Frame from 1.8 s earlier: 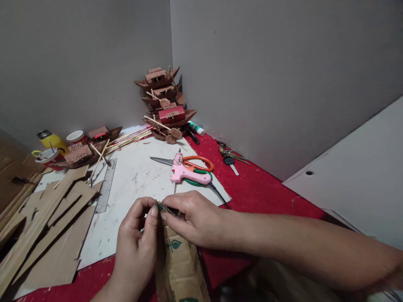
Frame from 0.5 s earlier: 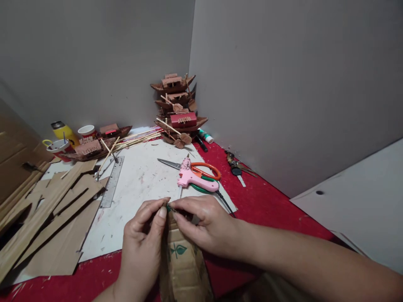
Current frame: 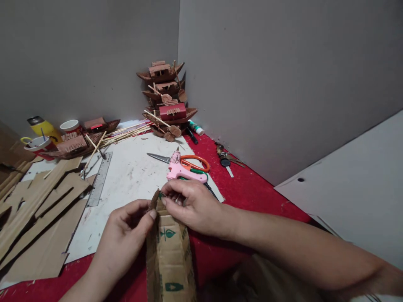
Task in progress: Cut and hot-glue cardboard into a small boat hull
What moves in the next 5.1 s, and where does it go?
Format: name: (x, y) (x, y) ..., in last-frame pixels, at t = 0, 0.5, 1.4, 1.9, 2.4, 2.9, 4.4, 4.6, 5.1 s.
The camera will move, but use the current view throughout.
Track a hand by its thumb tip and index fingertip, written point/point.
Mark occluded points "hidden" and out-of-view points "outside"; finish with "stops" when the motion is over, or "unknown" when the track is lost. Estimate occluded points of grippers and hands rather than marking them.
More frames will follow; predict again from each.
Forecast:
cardboard boat hull: (170, 254) (173, 251) (178, 251) (178, 253) (174, 253) (171, 238) (173, 245) (174, 245) (169, 256)
left hand: (160, 211)/(163, 205) (160, 210)/(164, 201) (156, 210)/(156, 209) (151, 204)/(154, 194) (154, 204)/(150, 196) (148, 196)/(147, 191) (137, 187)/(142, 176) (139, 190)/(144, 177) (140, 195)/(144, 185)
right hand: (165, 201)/(163, 203) (164, 210)/(164, 206) (168, 206)/(176, 210) (166, 209)/(176, 211) (164, 204)/(175, 212) (163, 193)/(160, 188) (166, 192)/(151, 189) (166, 194)/(152, 191) (152, 207)/(151, 198)

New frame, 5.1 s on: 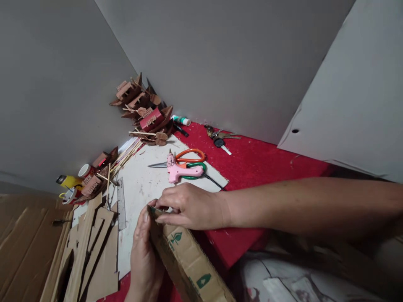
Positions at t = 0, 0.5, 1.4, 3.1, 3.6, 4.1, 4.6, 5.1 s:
cardboard boat hull: (186, 258) (181, 268) (183, 271) (184, 274) (180, 275) (176, 275) (177, 272) (180, 269)
pink hot glue gun: (179, 170) (175, 173) (192, 213) (205, 234) (191, 172) (190, 166) stops
left hand: (147, 214)/(150, 202) (146, 219)/(158, 207) (149, 223)/(158, 211) (149, 226)/(155, 215) unknown
right hand: (157, 222)/(157, 213) (186, 179)/(181, 172) (188, 229)/(171, 220) (204, 247)/(208, 238) (191, 182)/(198, 177) (165, 209)/(165, 203) (160, 223)/(158, 225) (161, 222)/(157, 225)

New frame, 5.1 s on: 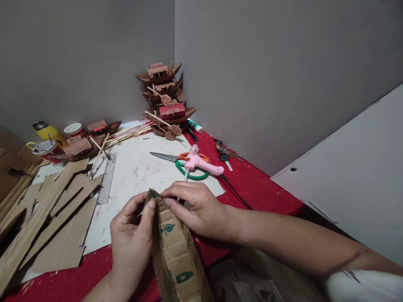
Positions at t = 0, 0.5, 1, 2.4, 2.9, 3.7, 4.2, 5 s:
cardboard boat hull: (176, 250) (178, 253) (175, 251) (175, 252) (174, 253) (174, 252) (172, 242) (144, 257)
left hand: (157, 201)/(154, 196) (158, 200)/(155, 197) (155, 199)/(152, 196) (151, 193)/(155, 185) (153, 194)/(157, 187) (158, 192)/(161, 186) (158, 196)/(151, 183) (150, 199)/(141, 191)
right hand: (167, 200)/(160, 202) (166, 202)/(160, 203) (167, 205)/(163, 206) (166, 206)/(161, 206) (165, 206)/(159, 204) (164, 204)/(170, 212) (163, 196)/(162, 199) (201, 161)/(205, 160)

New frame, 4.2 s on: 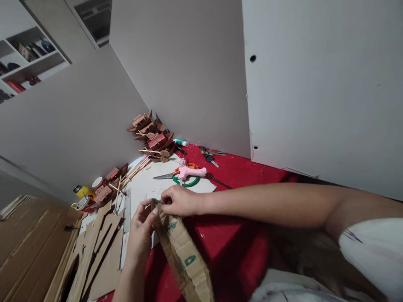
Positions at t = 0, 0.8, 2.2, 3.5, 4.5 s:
cardboard boat hull: (180, 243) (154, 252) (154, 251) (160, 245) (172, 245)
pink hot glue gun: (188, 171) (187, 172) (173, 184) (181, 175) (190, 176)
left hand: (156, 208)/(152, 202) (148, 210)/(145, 208) (149, 216)/(145, 215) (138, 208)/(135, 208) (145, 212)/(147, 211)
right hand: (165, 209)/(165, 212) (187, 173)/(193, 170) (171, 199)/(180, 201) (182, 180)/(186, 176) (154, 210)/(152, 213)

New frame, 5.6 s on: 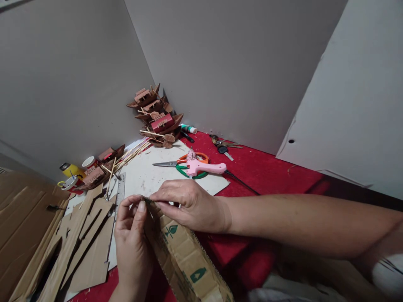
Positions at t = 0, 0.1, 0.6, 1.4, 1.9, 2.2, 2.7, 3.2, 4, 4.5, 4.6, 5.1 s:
cardboard boat hull: (183, 253) (183, 253) (182, 251) (181, 225) (163, 227) (169, 231) (151, 224) (145, 212) (149, 199) (140, 194) (137, 181) (146, 170)
left hand: (144, 203)/(138, 199) (145, 203)/(139, 198) (136, 199)/(145, 196) (153, 198)/(173, 195) (142, 196)/(159, 190) (149, 198)/(165, 194) (125, 196)/(143, 187) (116, 195)/(131, 185) (125, 195)/(127, 183) (116, 193)/(124, 190) (114, 194)/(124, 191) (112, 198)/(110, 214)
right hand: (156, 205)/(148, 206) (156, 205)/(149, 207) (161, 197)/(153, 201) (164, 173)/(160, 174) (162, 186)/(157, 186) (159, 191)/(164, 193) (152, 191)/(153, 186) (165, 220)/(159, 220) (161, 198)/(162, 199) (152, 191)/(157, 192) (155, 174)/(159, 176) (158, 176)/(158, 177)

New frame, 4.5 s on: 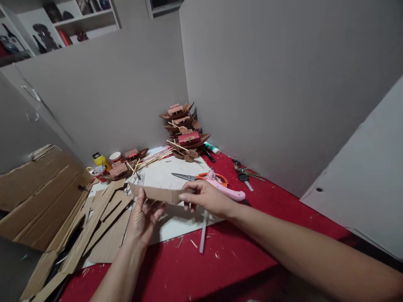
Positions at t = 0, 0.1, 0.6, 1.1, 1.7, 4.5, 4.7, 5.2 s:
cardboard boat hull: (161, 195) (163, 184) (172, 177) (169, 220) (166, 223) stops
left hand: (144, 190)/(149, 188) (141, 190)/(149, 189) (140, 192)/(136, 205) (127, 190)/(126, 197) (120, 195)/(119, 205) (150, 198)/(147, 204) (152, 201)/(153, 203) (158, 205)/(158, 215)
right hand: (178, 197)/(180, 198) (183, 184)/(184, 186) (183, 185)/(183, 186) (200, 202)/(188, 208) (187, 193)/(191, 200) (176, 223)/(161, 226) (174, 227)/(169, 230) (171, 226)/(171, 232)

